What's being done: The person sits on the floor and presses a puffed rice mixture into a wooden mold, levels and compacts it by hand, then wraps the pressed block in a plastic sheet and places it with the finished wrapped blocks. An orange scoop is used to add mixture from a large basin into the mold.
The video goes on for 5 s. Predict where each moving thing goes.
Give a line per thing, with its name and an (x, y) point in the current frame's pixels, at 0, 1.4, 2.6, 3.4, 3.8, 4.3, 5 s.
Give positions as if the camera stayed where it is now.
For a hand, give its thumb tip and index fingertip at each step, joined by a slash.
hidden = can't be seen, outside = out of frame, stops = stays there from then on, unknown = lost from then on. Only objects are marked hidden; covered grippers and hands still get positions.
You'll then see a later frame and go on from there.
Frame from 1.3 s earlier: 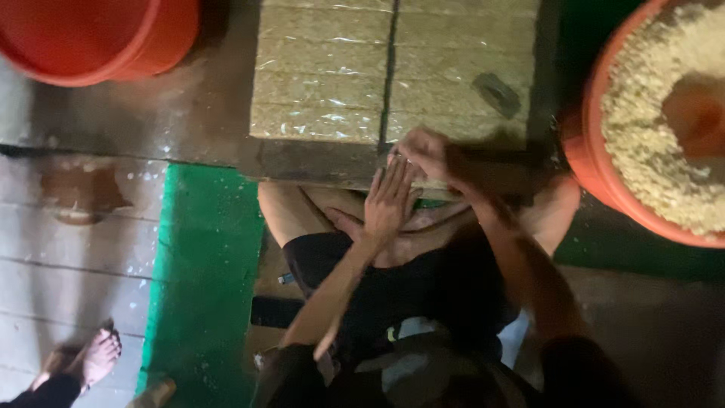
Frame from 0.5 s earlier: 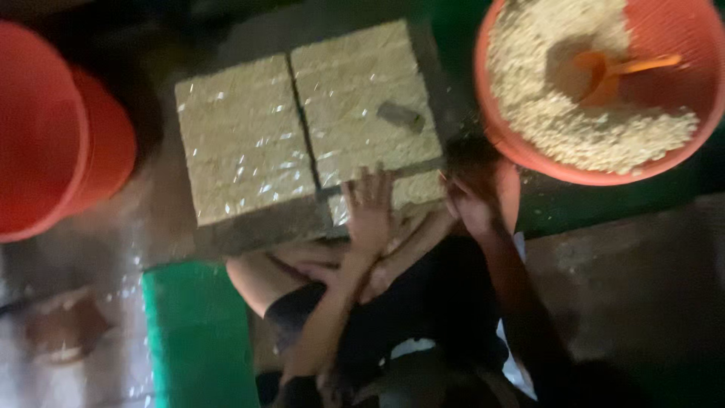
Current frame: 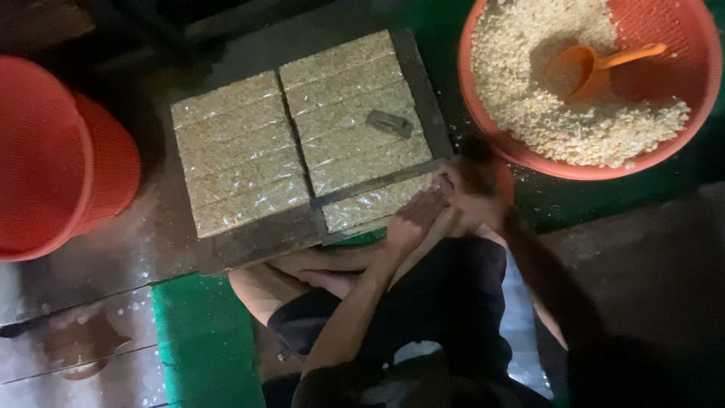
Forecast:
rectangular wooden mold: (379, 204) (379, 204) (379, 204) (379, 204) (379, 204) (380, 195) (283, 222)
plastic-wrapped puffed rice block: (377, 205) (377, 205) (377, 205) (377, 205) (377, 205) (377, 194) (276, 223)
left hand: (432, 214)/(443, 195) (420, 211)/(426, 178) (414, 223)/(417, 191) (332, 218)/(321, 177) (325, 214)/(325, 177) (350, 233)/(307, 203) (254, 257)/(215, 242)
right hand: (441, 188)/(446, 183) (449, 191)/(448, 177) (390, 12)/(394, 11) (428, 169)/(442, 158) (344, 212)/(348, 198) (457, 173)/(462, 167) (369, 202)/(371, 201)

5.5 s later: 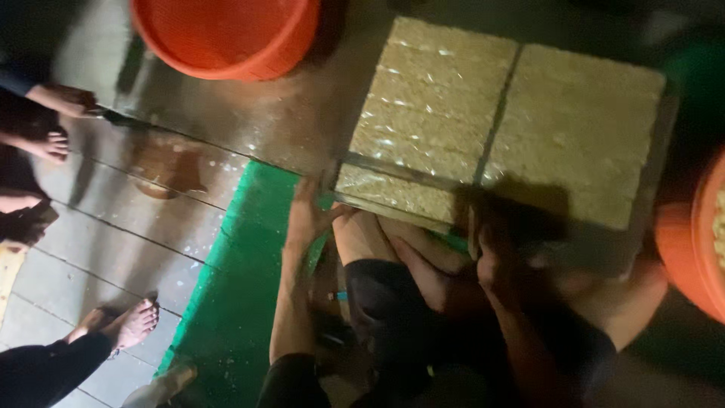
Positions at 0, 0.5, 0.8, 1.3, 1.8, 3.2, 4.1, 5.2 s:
rectangular wooden mold: (401, 198) (384, 233) (410, 248) (527, 233) (541, 257) stops
small dark wooden piece: (637, 211) (637, 211) (637, 211) (637, 211) (637, 211) (637, 211) (637, 211) (570, 195)
clear plastic sheet: hidden hidden hidden hidden hidden (521, 242) (539, 271) (513, 212)
left hand: (348, 210)/(320, 171) (335, 242)/(313, 205) (361, 258)/(350, 219) (469, 248)/(468, 230) (435, 251)/(436, 242) (524, 239)/(523, 234) (509, 269)/(510, 260) (468, 231)/(463, 232)
right hand: (486, 240)/(485, 229) (461, 267)/(460, 251) (484, 287)/(486, 271) (600, 244)/(623, 232) (674, 349)/(708, 359) (555, 206)/(579, 171) (568, 280)/(557, 260) (573, 204)/(576, 185)

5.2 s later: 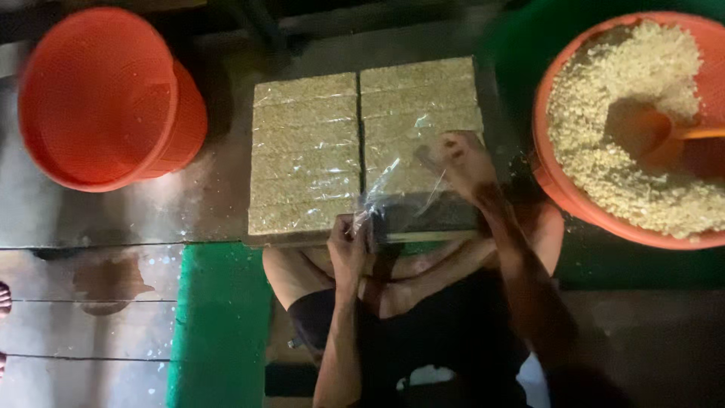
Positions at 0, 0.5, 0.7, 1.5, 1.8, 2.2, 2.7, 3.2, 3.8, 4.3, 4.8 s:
small dark wooden piece: (432, 162) (426, 123) stops
clear plastic sheet: (399, 193) (409, 190) (417, 176) (410, 226) (438, 219) (433, 216) (427, 219) (422, 215) (434, 216) (435, 213) (427, 215)
left hand: (368, 222)/(367, 225) (395, 183)/(388, 192) (374, 178)/(386, 190) (353, 211)/(345, 198) (409, 235)/(392, 202) (413, 238)/(397, 201) (366, 231)/(374, 217) (481, 220)/(475, 220) (373, 205)/(355, 205) (384, 209)/(334, 189) (354, 199)/(362, 201)
right hand: (439, 169)/(440, 153) (411, 192)/(412, 187) (447, 162)/(443, 171) (470, 265)/(461, 261) (516, 216)/(518, 201) (509, 220)/(509, 204) (488, 232)/(491, 210) (511, 225)/(510, 220) (421, 225)/(409, 216) (412, 229)/(394, 227) (377, 227)/(381, 219)

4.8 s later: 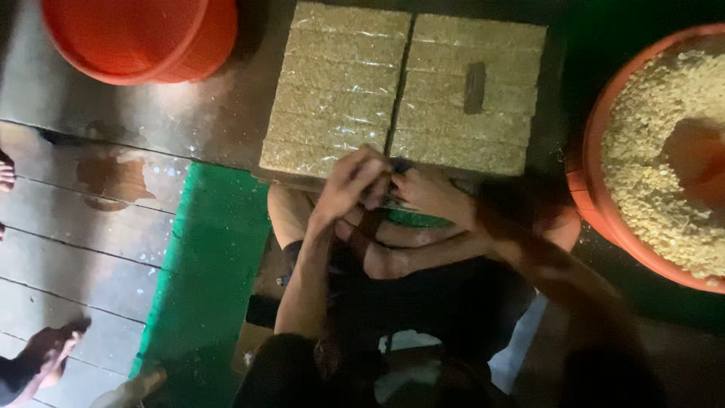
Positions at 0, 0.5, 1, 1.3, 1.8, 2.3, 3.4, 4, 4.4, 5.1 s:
clear plastic sheet: (449, 195) (444, 205) (426, 223) (431, 218) (436, 206) (447, 189) hidden hidden hidden hidden
orange plastic scoop: (705, 164) (705, 164) outside (695, 193) outside hidden (454, 156) (503, 182) (498, 189) (602, 161)
left hand: (380, 160)/(387, 164) (404, 205)/(397, 203) (360, 225)/(363, 220) (373, 222)/(370, 223) (475, 221)/(479, 214) (449, 226)/(461, 199) (400, 200)/(402, 195) (409, 184)/(408, 169) (414, 168)/(415, 148) (397, 164)/(399, 154)
right hand: (392, 194)/(398, 187) (597, 150)/(599, 153) (676, 189)/(685, 201) (704, 195)/(714, 208) outside unknown

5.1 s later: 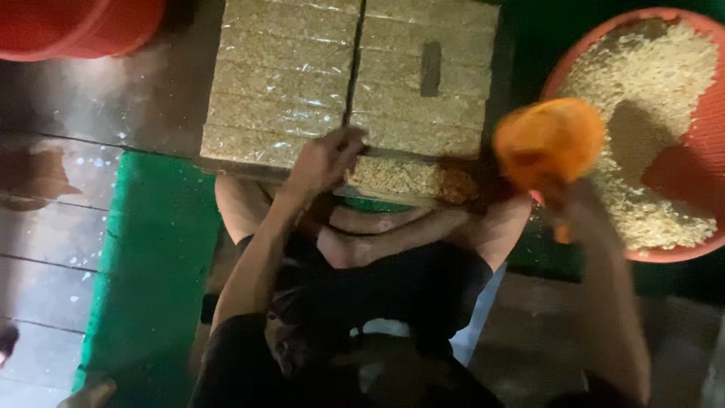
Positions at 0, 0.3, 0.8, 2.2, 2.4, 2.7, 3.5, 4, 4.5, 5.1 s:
orange plastic scoop: (548, 142) (681, 119) (642, 159) (642, 159) (642, 159) (642, 159) (642, 159) (646, 159) stops
left hand: (353, 149)/(355, 139) (372, 141)/(373, 132) (409, 180)/(419, 170) (364, 189)/(358, 182) (366, 189)/(361, 182) (368, 169)/(366, 153) (437, 179)/(438, 169) (426, 192)/(426, 170) (378, 204)/(347, 159) (375, 164)/(376, 153)
right hand: (542, 179)/(550, 178) (655, 175)/(664, 176) (493, 192)/(491, 181) (409, 182)/(401, 172) (437, 188)/(426, 180) (461, 203)/(446, 192) (613, 148)/(605, 144) (662, 144)/(686, 138) (392, 206)/(413, 172) (417, 197)/(449, 167)

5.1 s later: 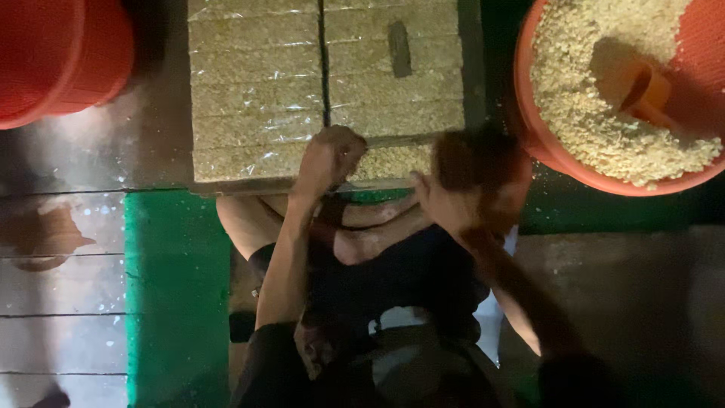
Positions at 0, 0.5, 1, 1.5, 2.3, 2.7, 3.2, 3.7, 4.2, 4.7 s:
orange plastic scoop: (643, 93) (643, 93) (643, 93) (643, 93) (643, 93) (643, 93) (643, 93) (643, 93) (640, 58) (636, 23)
left hand: (363, 151)/(362, 140) (366, 157)/(356, 147) (343, 137)/(349, 137) (336, 127)/(346, 133) (346, 135)/(348, 132) (345, 147)/(348, 146) (358, 144)/(355, 137) (384, 161)/(380, 151) (390, 170)/(341, 137) (367, 167)/(358, 150)
right hand: (411, 175)/(437, 138) (403, 181)/(434, 146) (388, 182)/(413, 139) (338, 207)/(342, 161) (343, 197)/(352, 155) (397, 186)/(418, 146) (414, 193)/(431, 194) (592, 78)/(597, 82) (586, 45)/(591, 53) (570, 78)/(584, 59)

